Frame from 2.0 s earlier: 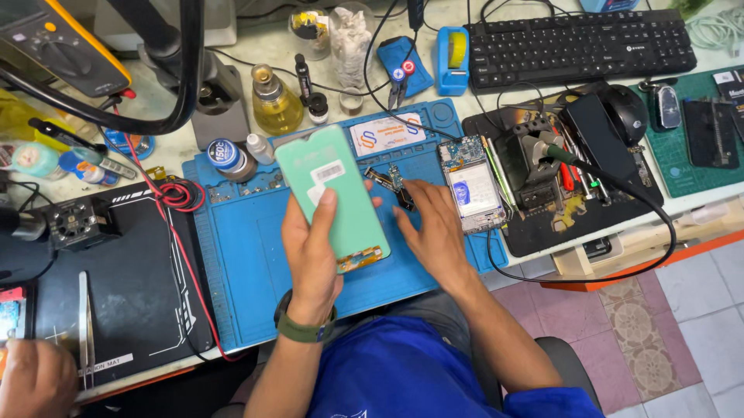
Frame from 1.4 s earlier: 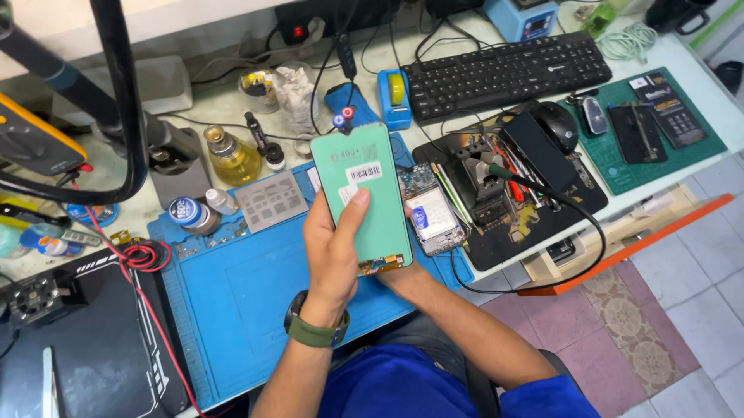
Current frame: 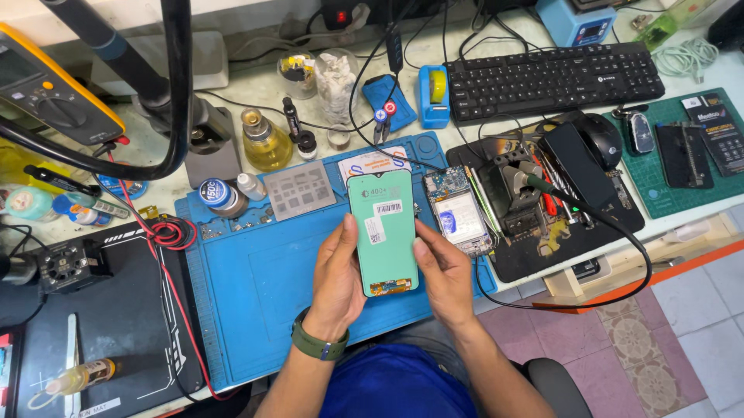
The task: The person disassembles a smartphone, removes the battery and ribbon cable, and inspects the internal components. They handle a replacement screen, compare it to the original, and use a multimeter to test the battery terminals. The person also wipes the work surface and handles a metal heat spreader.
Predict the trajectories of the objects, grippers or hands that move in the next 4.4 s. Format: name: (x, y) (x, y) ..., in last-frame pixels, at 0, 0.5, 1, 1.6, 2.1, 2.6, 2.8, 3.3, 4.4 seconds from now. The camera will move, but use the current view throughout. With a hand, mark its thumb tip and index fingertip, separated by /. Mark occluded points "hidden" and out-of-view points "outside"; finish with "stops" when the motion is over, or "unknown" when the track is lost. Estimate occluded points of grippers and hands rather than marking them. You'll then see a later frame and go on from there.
left hand: (344, 220)/(378, 210) (340, 224)/(372, 214) (341, 225)/(365, 212) (346, 232)/(356, 207) (353, 231)/(360, 204) (300, 249)/(290, 222) (340, 243)/(349, 225) (350, 245)/(355, 225) (352, 240)/(357, 222)

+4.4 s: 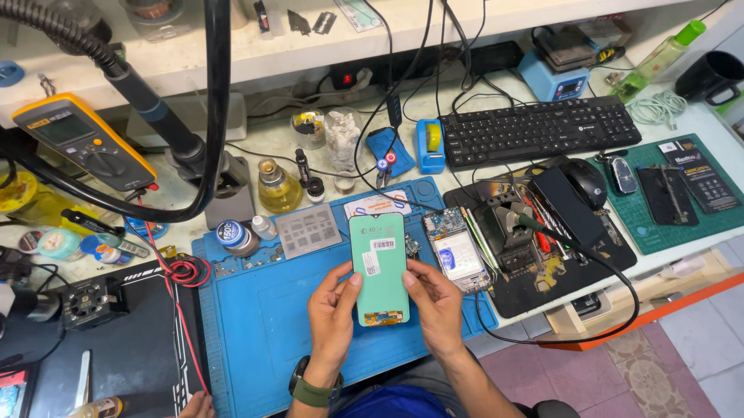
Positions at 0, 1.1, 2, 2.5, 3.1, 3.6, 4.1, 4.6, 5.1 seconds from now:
phone screen with green-backed metal sheet: (379, 269) (382, 254) (387, 262) (376, 270) (405, 264) (396, 236) (370, 290) stops
left hand: (356, 278)/(362, 260) (361, 256)/(371, 240) (354, 259)/(393, 244) (346, 267)/(385, 252) (371, 258)/(407, 247) (396, 237)/(388, 215) (363, 293)/(357, 257) (365, 288)/(362, 258) (359, 284)/(366, 254)
right hand: (406, 277)/(401, 260) (411, 270)/(407, 251) (427, 261)/(429, 255) (407, 282)/(405, 258) (432, 274)/(433, 255) (412, 249)/(407, 234) (384, 138)/(387, 114) (372, 144)/(386, 132) (372, 135)/(386, 122)

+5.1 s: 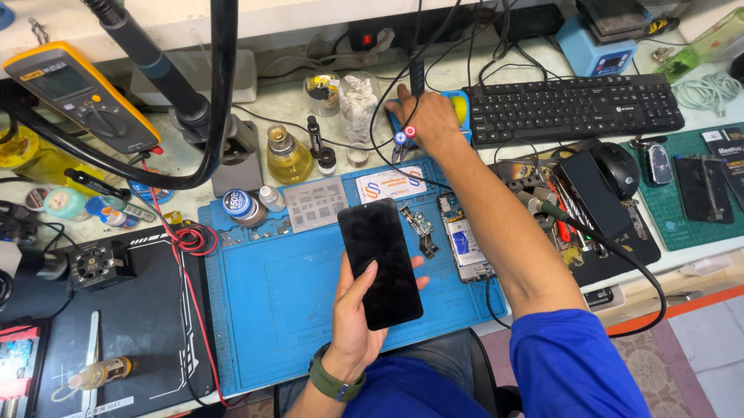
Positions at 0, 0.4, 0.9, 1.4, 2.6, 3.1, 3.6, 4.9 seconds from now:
phone screen with green-backed metal sheet: (380, 264) (396, 262) (388, 270) (378, 275) (382, 271) (335, 237) (381, 252) (360, 247)
left hand: (369, 263)/(377, 232) (359, 252)/(411, 233) (356, 267)/(404, 253) (344, 267)/(390, 251) (343, 262)/(389, 246) (312, 240)/(336, 207) (364, 254)/(366, 216) (318, 230)/(368, 203)
right hand: (389, 104)/(406, 90) (462, 113)/(457, 104) (371, 252)/(429, 171) (348, 256)/(401, 173) (299, 206)/(292, 129) (376, 339)/(389, 294) (419, 286)/(406, 271) (383, 303)/(384, 290)

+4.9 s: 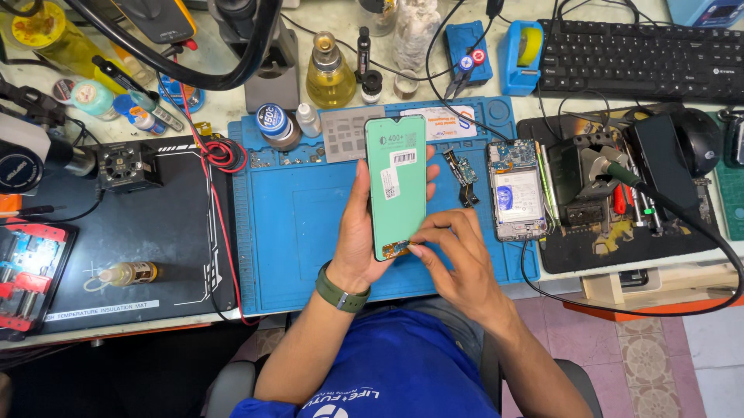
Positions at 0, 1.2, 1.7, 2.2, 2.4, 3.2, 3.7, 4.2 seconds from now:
phone screen with green-backed metal sheet: (396, 187) (388, 182) (401, 187) (418, 175) (417, 173) (425, 186) stops
left hand: (356, 162)/(411, 141) (346, 157)/(398, 135) (366, 166)/(410, 139) (409, 181)/(408, 141) (409, 181)/(406, 140) (430, 202)/(394, 139) (451, 232)/(408, 149) (450, 231)/(409, 148)
right hand: (411, 248)/(415, 235) (407, 266)/(405, 248) (430, 259)/(439, 235) (428, 237)/(429, 220) (428, 237)/(429, 220) (452, 218)/(456, 197) (450, 214)/(446, 198) (448, 218)/(447, 200)

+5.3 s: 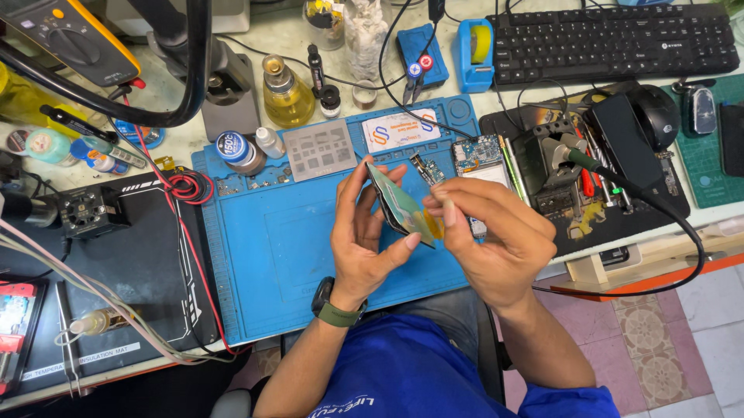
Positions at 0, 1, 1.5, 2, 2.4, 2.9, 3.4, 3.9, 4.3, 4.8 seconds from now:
phone screen with green-backed metal sheet: (399, 207) (415, 225) (395, 217) (386, 230) (396, 224) (375, 214) (356, 201) (350, 212) (351, 214) (372, 220)
left hand: (417, 239)/(366, 161) (401, 258)/(383, 169) (328, 223)/(360, 158) (315, 263)/(337, 162) (293, 228)/(349, 150) (296, 203)/(342, 147) (298, 190)/(342, 155) (281, 190)/(327, 152) (281, 189)/(330, 151) (302, 163)/(367, 141)
right hand: (438, 208)/(443, 189) (450, 243)/(448, 167) (455, 235)/(495, 142) (430, 274)/(516, 183) (427, 288)/(519, 201) (383, 277)/(459, 195) (357, 269)/(419, 199) (348, 270)/(394, 215) (348, 269)/(384, 219) (365, 259)/(415, 208)

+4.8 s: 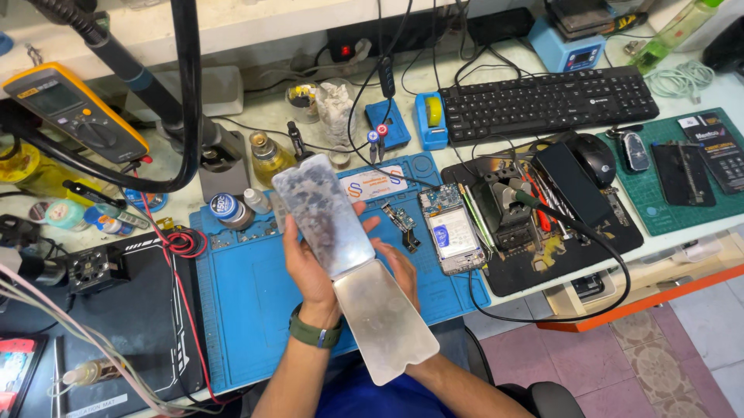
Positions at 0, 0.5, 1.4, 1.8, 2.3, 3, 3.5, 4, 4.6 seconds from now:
phone screen with green-backed metal sheet: (351, 265) (384, 249) (389, 225) (391, 219) (389, 220) (370, 202) (347, 226) (346, 237) (374, 250)
left hand: (286, 217)/(344, 195) (334, 177)/(393, 167) (362, 146)/(420, 149) (366, 145)/(423, 146) (359, 148)/(419, 149) (320, 139)/(393, 128) (280, 206)/(315, 171) (290, 278)/(269, 195) (291, 286)/(295, 192)
right hand: (347, 302)/(389, 252) (384, 285)/(446, 248) (428, 263)/(453, 238) (425, 261)/(449, 238) (424, 263)/(443, 239) (428, 264)/(442, 239) (457, 261)/(469, 236) (449, 277)/(456, 227) (418, 297)/(495, 215)

